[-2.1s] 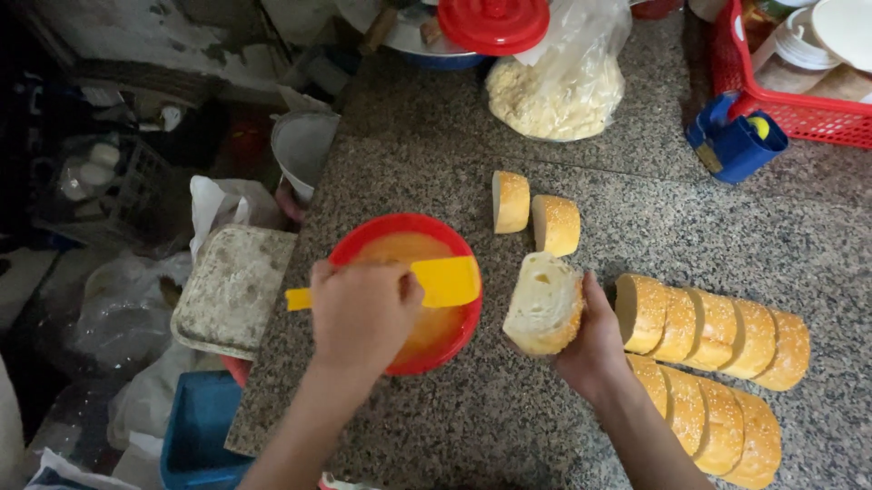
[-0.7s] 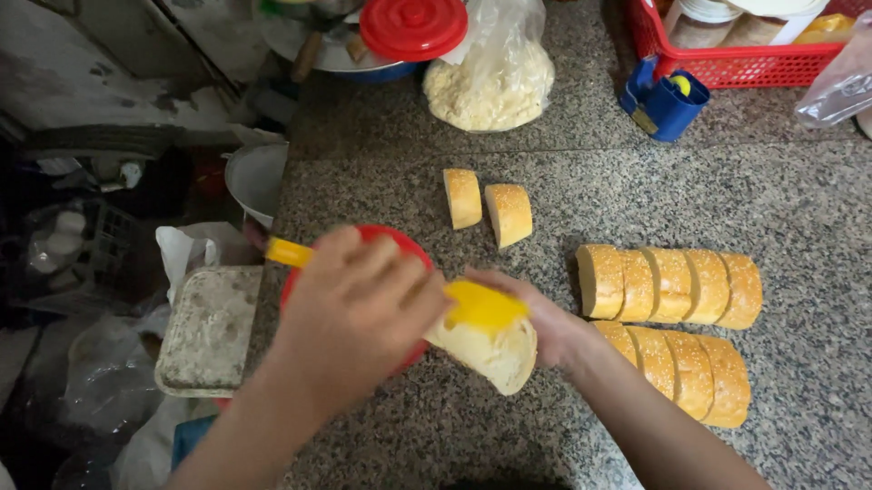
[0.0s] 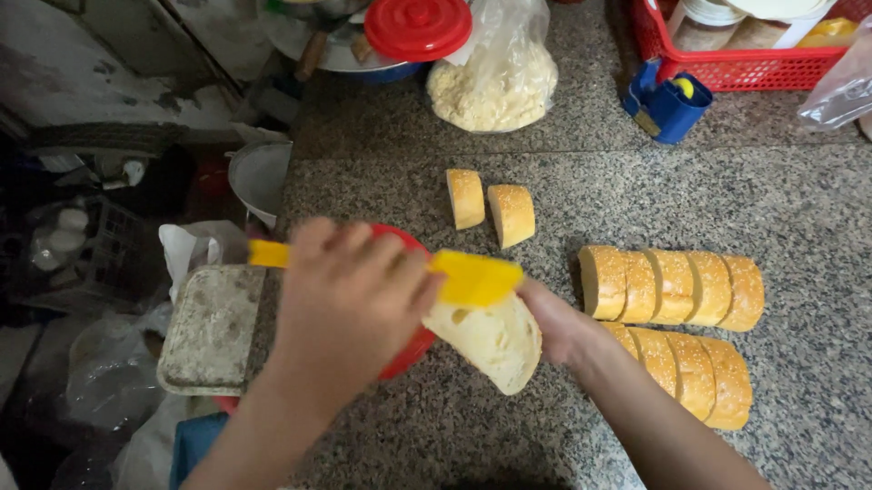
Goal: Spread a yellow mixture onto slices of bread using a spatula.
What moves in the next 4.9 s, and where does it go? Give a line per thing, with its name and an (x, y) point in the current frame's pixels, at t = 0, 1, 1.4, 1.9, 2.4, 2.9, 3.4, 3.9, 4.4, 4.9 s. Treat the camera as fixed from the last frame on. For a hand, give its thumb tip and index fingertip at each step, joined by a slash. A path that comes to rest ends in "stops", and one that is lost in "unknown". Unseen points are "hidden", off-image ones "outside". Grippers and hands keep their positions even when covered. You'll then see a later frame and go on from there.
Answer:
yellow plastic spatula: (433, 274) (400, 297) (400, 338) (401, 336) (373, 334) (358, 339) (324, 321) (364, 299) (367, 293) (367, 279)
sesame bread slice: (490, 338) (519, 264) (537, 249) (545, 254) (530, 260) (497, 311) (488, 310) (480, 301) (481, 307) (472, 306)
left hand: (431, 256)/(416, 252) (400, 306)/(388, 287) (380, 341)/(388, 326) (393, 333)/(383, 339) (372, 330)/(355, 338) (355, 338)/(336, 340) (319, 319)/(308, 320) (362, 305)/(353, 311) (361, 290)/(347, 304) (353, 282)/(352, 269)
right hand: (495, 278)/(471, 301) (561, 218)/(505, 225) (593, 226)/(546, 206) (612, 228)/(572, 194) (568, 236)/(548, 210) (486, 337)/(529, 293) (464, 327)/(497, 273) (504, 266)/(487, 256) (513, 256)/(478, 275) (510, 260)/(470, 260)

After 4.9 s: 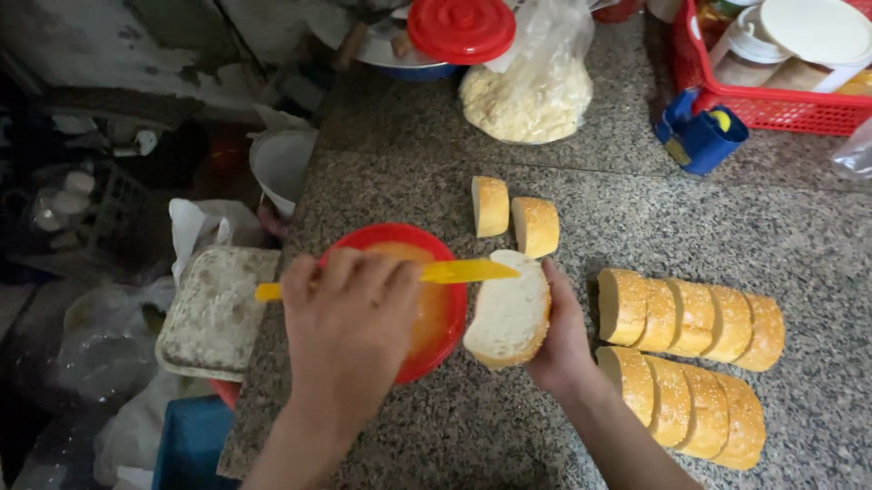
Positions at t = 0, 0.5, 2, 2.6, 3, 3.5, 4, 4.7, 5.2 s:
yellow plastic spatula: (420, 274) (419, 317) (395, 284) (393, 292) (425, 283) (444, 329) (498, 307) (460, 322) (546, 341)
sesame bread slice: (508, 310) (526, 311) (534, 310) (520, 304) (518, 290) (533, 302) (522, 357) (565, 323) (766, 362)
left hand: (405, 275)/(406, 262) (406, 323)/(406, 302) (404, 285)/(385, 300) (384, 279)/(378, 289) (408, 284)/(409, 272) (439, 334)/(440, 329) (496, 291)/(486, 284) (460, 312)/(450, 307) (557, 342)/(524, 343)
right hand: (555, 268)/(509, 264) (571, 266)/(525, 267) (570, 278)/(532, 277) (565, 276)/(523, 271) (568, 258)/(522, 254) (570, 255)/(518, 263) (522, 286)/(488, 303) (598, 266)/(545, 283) (829, 326)/(765, 317)

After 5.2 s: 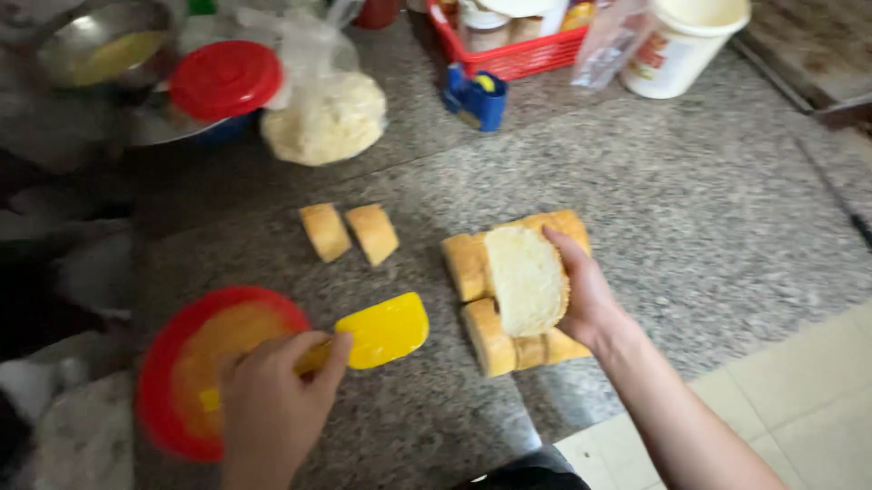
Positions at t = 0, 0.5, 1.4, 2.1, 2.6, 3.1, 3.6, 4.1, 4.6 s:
yellow plastic spatula: (338, 347) (407, 317) (326, 336) (154, 392) (117, 386) (159, 372) (216, 347) (227, 354) (184, 344)
sesame bread slice: (526, 280) (608, 311) (596, 309) stops
sesame bread slice: (324, 231) (324, 231) (324, 231) (324, 231) (315, 227) (380, 234) (384, 271) (379, 290) (358, 291)
left hand: (343, 344)/(322, 358) (417, 316)/(398, 329) (332, 337)/(307, 349) (168, 397)/(151, 403) (127, 388)/(107, 385) (165, 380)/(143, 370) (205, 346)/(204, 367) (211, 359)/(222, 374) (191, 360)/(171, 348)
right hand: (549, 235)/(514, 246) (618, 276)/(600, 277) (600, 214)/(590, 218) (306, 223)/(325, 196) (296, 223)/(313, 182) (380, 210)/(353, 218) (386, 229)/(357, 245) (378, 244)/(345, 267) (358, 247)/(334, 260)

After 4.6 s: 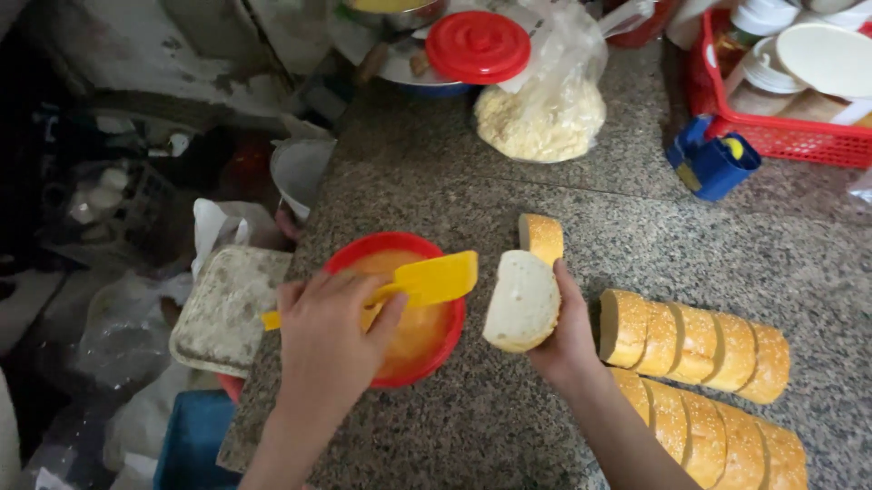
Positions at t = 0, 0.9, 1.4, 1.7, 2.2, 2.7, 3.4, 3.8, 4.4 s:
yellow plastic spatula: (395, 287) (443, 303) (441, 291) (436, 303) (419, 313) (384, 302) (391, 297) (440, 299) (476, 344)
sesame bread slice: (522, 301) (528, 324) (536, 326) (542, 321) (545, 323) (538, 312) (532, 306) (514, 297) (505, 342)
left hand: (396, 304)/(384, 285) (442, 300)/(436, 287) (457, 289)/(434, 284) (450, 294)/(429, 292) (431, 305)/(407, 320) (374, 299)/(370, 305) (384, 289)/(379, 306) (427, 302)/(425, 286) (488, 347)/(463, 335)
right hand: (564, 268)/(523, 265) (568, 281)/(528, 266) (578, 273)/(533, 274) (583, 271)/(542, 265) (585, 274)/(548, 266) (569, 275)/(531, 273) (573, 272)/(528, 275) (558, 267)/(516, 263) (519, 281)/(483, 311)

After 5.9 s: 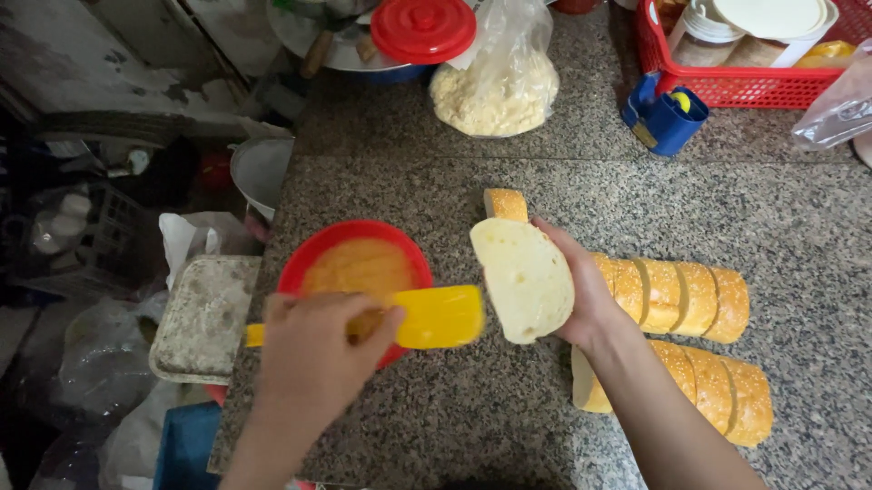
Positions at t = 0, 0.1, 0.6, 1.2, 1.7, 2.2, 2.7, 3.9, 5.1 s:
yellow plastic spatula: (392, 320) (370, 313) (347, 323) (321, 292) (349, 271) (338, 277) (394, 265) (312, 275) (339, 279)
sesame bread slice: (525, 279) (519, 270) (485, 304) (474, 296) (491, 275) (486, 277) (480, 296) (505, 300) (490, 278)
left hand: (397, 319)/(381, 306) (375, 311)/(350, 312) (348, 318)/(330, 316) (326, 277)/(309, 306) (345, 274)/(347, 292) (330, 271)/(330, 281) (384, 282)/(383, 255) (315, 262)/(297, 287) (339, 288)/(325, 279)
right hand: (545, 225)/(501, 243) (543, 225)/(508, 227) (480, 321)/(511, 298) (463, 324)/(483, 254) (519, 227)/(495, 235) (518, 228)/(484, 242) (519, 246)/(484, 254) (534, 245)/(497, 257) (532, 240)/(490, 247)

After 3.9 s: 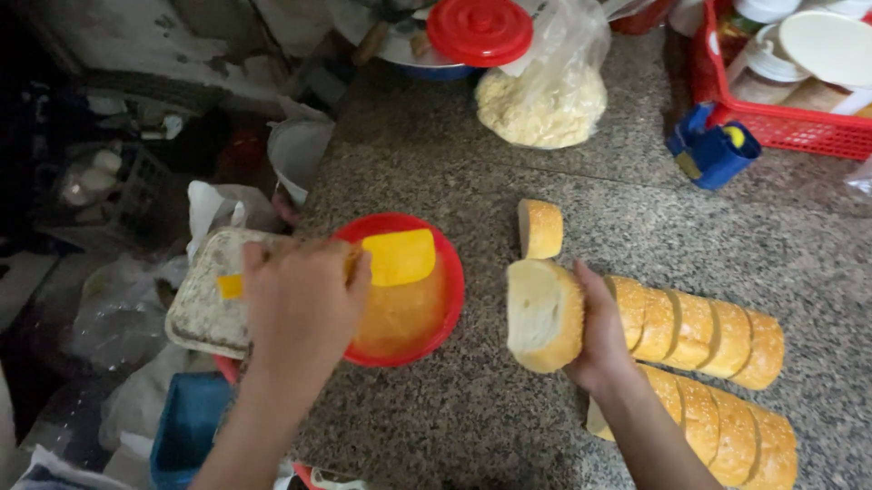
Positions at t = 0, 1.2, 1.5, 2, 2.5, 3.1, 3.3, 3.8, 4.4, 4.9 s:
yellow plastic spatula: (360, 264) (387, 272) (444, 279) (443, 300) (460, 321) (500, 302) (478, 280) (461, 322) (384, 264) (370, 265)
sesame bread slice: (544, 314) (529, 290) (526, 284) (534, 294) (526, 307) (535, 343) (529, 337) (556, 310) (620, 212) (603, 212)
left hand: (366, 252)/(342, 274) (387, 281)/(373, 270) (426, 285)/(430, 270) (442, 303)/(421, 290) (454, 330)/(457, 320) (498, 287)/(494, 286) (477, 264)/(453, 273) (463, 322)/(455, 314) (388, 265)/(368, 271) (376, 266)/(353, 270)
right hand: (583, 263)/(539, 269) (579, 257)/(531, 258) (577, 247)/(529, 249) (572, 243)/(522, 258) (553, 251)/(506, 258) (545, 270)/(500, 287) (549, 281)/(515, 298) (592, 257)/(544, 273) (647, 169)/(633, 177) (633, 162)/(638, 162)

